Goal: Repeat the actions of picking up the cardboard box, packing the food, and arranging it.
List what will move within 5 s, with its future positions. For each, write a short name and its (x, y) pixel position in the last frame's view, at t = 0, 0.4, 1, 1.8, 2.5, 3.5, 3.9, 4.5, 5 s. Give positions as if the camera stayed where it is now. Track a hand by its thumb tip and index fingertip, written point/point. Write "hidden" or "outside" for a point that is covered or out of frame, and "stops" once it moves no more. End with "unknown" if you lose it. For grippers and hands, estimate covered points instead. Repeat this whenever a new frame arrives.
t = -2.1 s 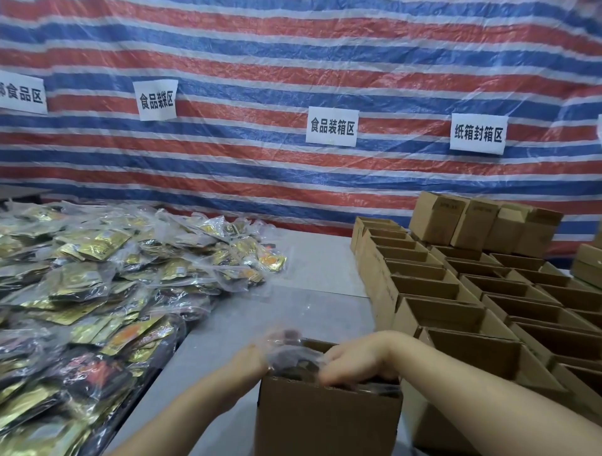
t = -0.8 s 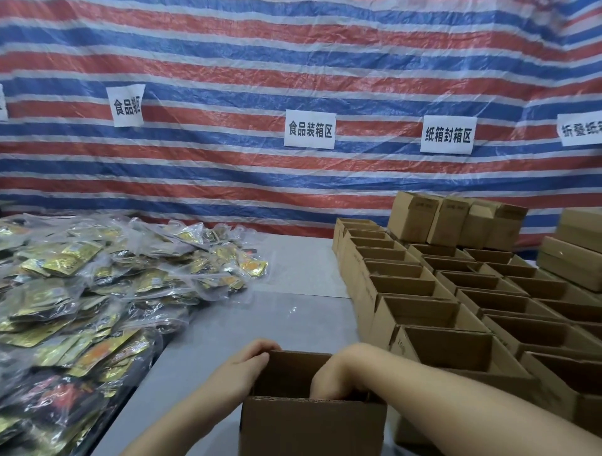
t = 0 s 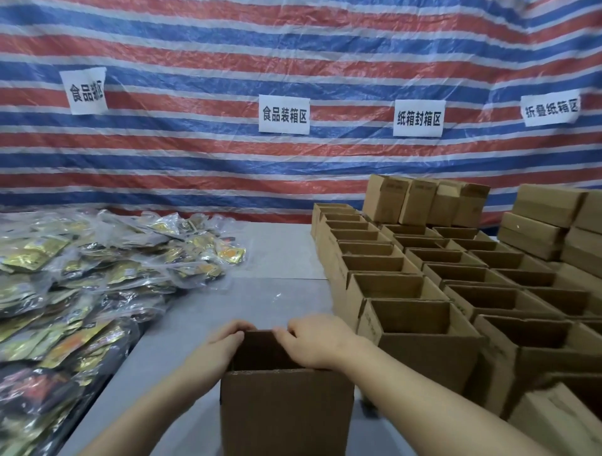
open cardboard box: (287, 400) (293, 387) (295, 378) (295, 359) stops
clear bag of gold food packets: (127, 274) (127, 274) (127, 274) (132, 277) (152, 278) (162, 300) (166, 301) (181, 261) (260, 223)
left hand: (240, 332)/(258, 335) (245, 329)/(261, 308) (211, 287)/(214, 292) (150, 273)/(127, 257) (173, 292)/(153, 275) (167, 300)/(133, 280) (158, 295)/(150, 290) (196, 257)/(184, 254) (258, 175)/(263, 208)
right hand: (272, 325)/(289, 344) (275, 323)/(302, 344) (266, 327)/(288, 343) (252, 301)/(275, 329) (250, 299)/(272, 323) (248, 306)/(268, 332) (249, 307)/(272, 335) (243, 299)/(257, 297) (277, 201)/(267, 222)

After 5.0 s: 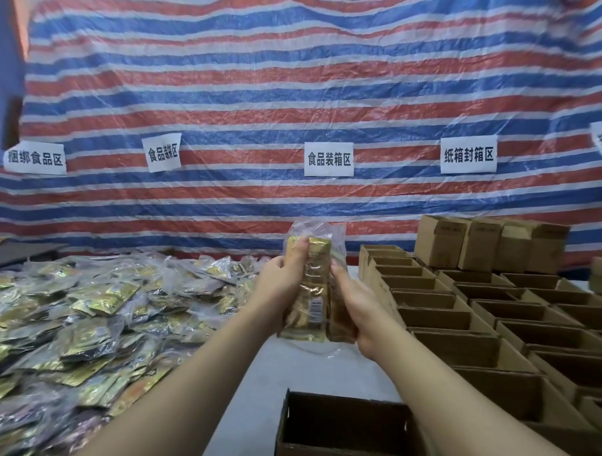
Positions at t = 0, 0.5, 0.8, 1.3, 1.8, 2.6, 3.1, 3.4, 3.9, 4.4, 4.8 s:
open cardboard box: (348, 428) (348, 428) (348, 428) outside outside outside outside outside outside outside (339, 438)
clear bag of gold food packets: (315, 287) (335, 300) (356, 320) (358, 411) (325, 441) hidden hidden hidden outside outside hidden
left hand: (311, 235)/(315, 265) (310, 252)/(319, 265) (317, 280)/(333, 294) (307, 393)/(304, 410) (304, 392)/(308, 412) (309, 388)/(317, 410) (311, 390)/(316, 412) (309, 391)/(318, 412) (310, 394)/(320, 418) (306, 390)/(316, 409) (289, 342)/(299, 363)
right hand: (329, 259)/(318, 279) (323, 284)/(315, 281) (344, 318)/(341, 295) (345, 419)/(330, 381) (333, 450)/(345, 448) outside outside outside outside (317, 439)/outside (341, 449)/(347, 394)

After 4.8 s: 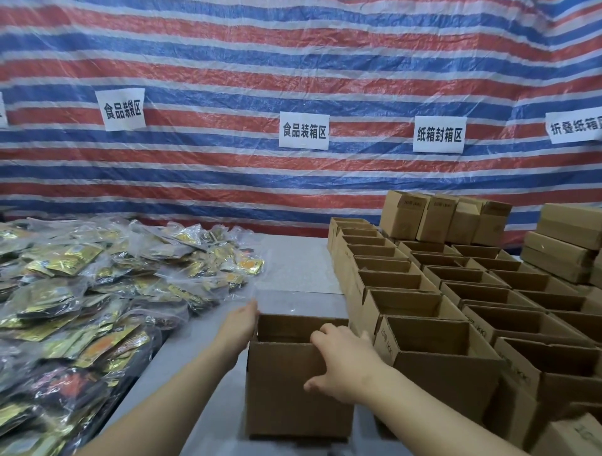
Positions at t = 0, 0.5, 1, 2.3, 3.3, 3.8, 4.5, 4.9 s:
open cardboard box: (299, 378) (296, 327) (306, 281) (307, 270) stops
open cardboard box: (403, 215) (403, 215) (403, 215) (403, 215) (403, 215) (400, 217) (357, 209) (294, 321)
left hand: (256, 297)/(265, 316) (267, 296)/(275, 304) (284, 262)/(288, 265) (320, 240)/(323, 244) (395, 221)/(389, 207) (376, 225)/(374, 212) (304, 147)/(293, 157) (236, 291)/(256, 282)
right hand: (299, 383)/(308, 340) (296, 328)/(319, 298) (318, 288)/(332, 274) (341, 252)/(345, 257) (396, 205)/(405, 196) (391, 203)/(397, 198) (372, 190)/(374, 175) (326, 315)/(320, 291)

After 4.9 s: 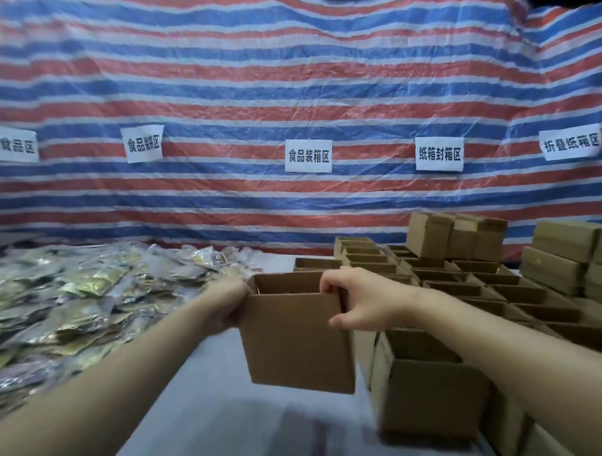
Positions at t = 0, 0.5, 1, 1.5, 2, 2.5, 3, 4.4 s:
open cardboard box: (299, 331) (287, 418) (294, 417) (298, 419) (297, 414) (298, 416) (295, 414) (292, 406)
clear bag of gold food packets: hidden (128, 360) (128, 360) (128, 360) (142, 356) (158, 365) (164, 368) (197, 292)
left hand: (249, 305)/(266, 297) (230, 386)/(238, 341) (234, 384)/(241, 340) (223, 321)/(218, 319) (144, 357)/(123, 343) (180, 357)/(166, 354) (199, 368)/(172, 369) (190, 264)/(205, 286)
right hand: (325, 323)/(319, 302) (301, 386)/(311, 379) (293, 369)/(301, 349) (294, 369)/(302, 362) (298, 365)/(302, 354) (300, 365)/(304, 354) (301, 365)/(306, 357) (289, 354)/(304, 356)

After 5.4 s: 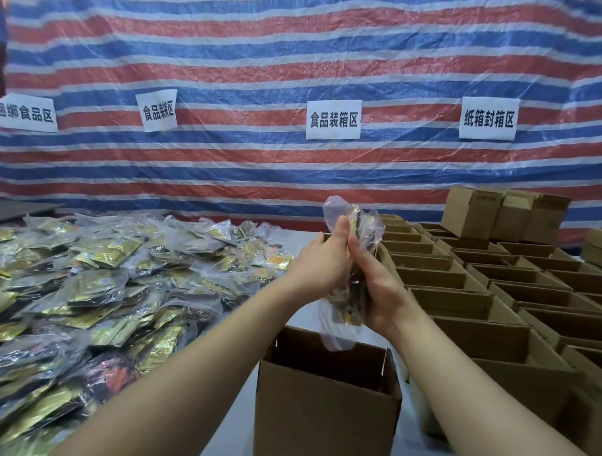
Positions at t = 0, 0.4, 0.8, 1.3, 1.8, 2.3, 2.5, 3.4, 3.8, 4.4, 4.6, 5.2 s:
open cardboard box: (327, 395) (326, 400) (336, 410) (345, 425) (348, 421) (345, 420) (349, 417) (354, 403) (353, 395) (355, 398) (357, 402) (357, 407)
clear bag of gold food packets: (350, 273) (363, 306) (312, 364) hidden hidden hidden hidden hidden hidden hidden hidden hidden
clear bag of gold food packets: (162, 342) (162, 342) (162, 342) (162, 342) (162, 342) (162, 342) (162, 342) (162, 342) (162, 342) (162, 342) (160, 344) (173, 333)
left hand: (344, 207)/(355, 227) (289, 325)/(299, 333) (290, 331)/(296, 349) (296, 332)/(305, 342) (294, 333)/(302, 351) (294, 333)/(299, 354) (292, 332)/(299, 353) (300, 330)/(308, 350) (193, 282)/(187, 287) (126, 344)/(121, 349) (133, 334)/(134, 335) (188, 360)/(161, 334)
right hand: (342, 236)/(323, 237) (349, 305)/(336, 285) (322, 377)/(333, 381) (325, 423)/(314, 411) unknown

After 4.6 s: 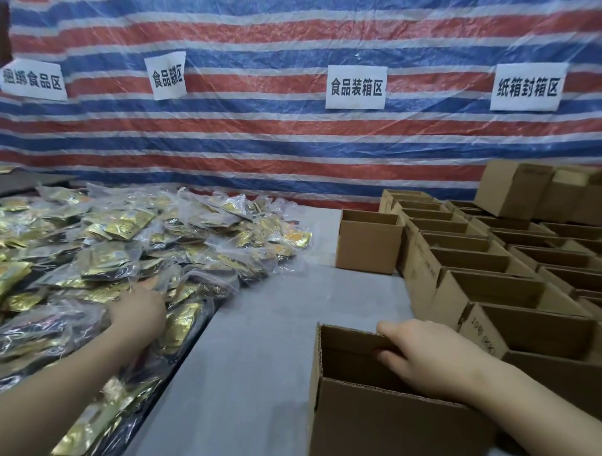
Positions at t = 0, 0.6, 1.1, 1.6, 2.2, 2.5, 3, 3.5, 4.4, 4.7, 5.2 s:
open cardboard box: (397, 397) (397, 403) (396, 402) (391, 382) (391, 382) (391, 382) (391, 382) (392, 425) (400, 438) stops
clear bag of gold food packets: (177, 324) (190, 312) (202, 322) (215, 316) (235, 265) (391, 199) (475, 210) (491, 301) (355, 401) (366, 399) (406, 411)
left hand: (148, 310)/(149, 310) (206, 339)/(178, 310) (181, 357)/(190, 344) (238, 329)/(227, 293) (265, 261)/(254, 246) (405, 138)/(393, 162) (460, 110)/(466, 170) (331, 320)/(342, 339) (333, 314)/(340, 347) stops
right hand: (371, 350)/(381, 349) (371, 351)/(383, 349) (353, 349)/(374, 350) (306, 285)/(318, 305) (333, 254)/(329, 255) (406, 167)/(350, 172) (446, 202)/(408, 182) (458, 294)/(422, 256) (366, 426)/(362, 413) (373, 390)/(371, 393) (338, 383)/(353, 413)

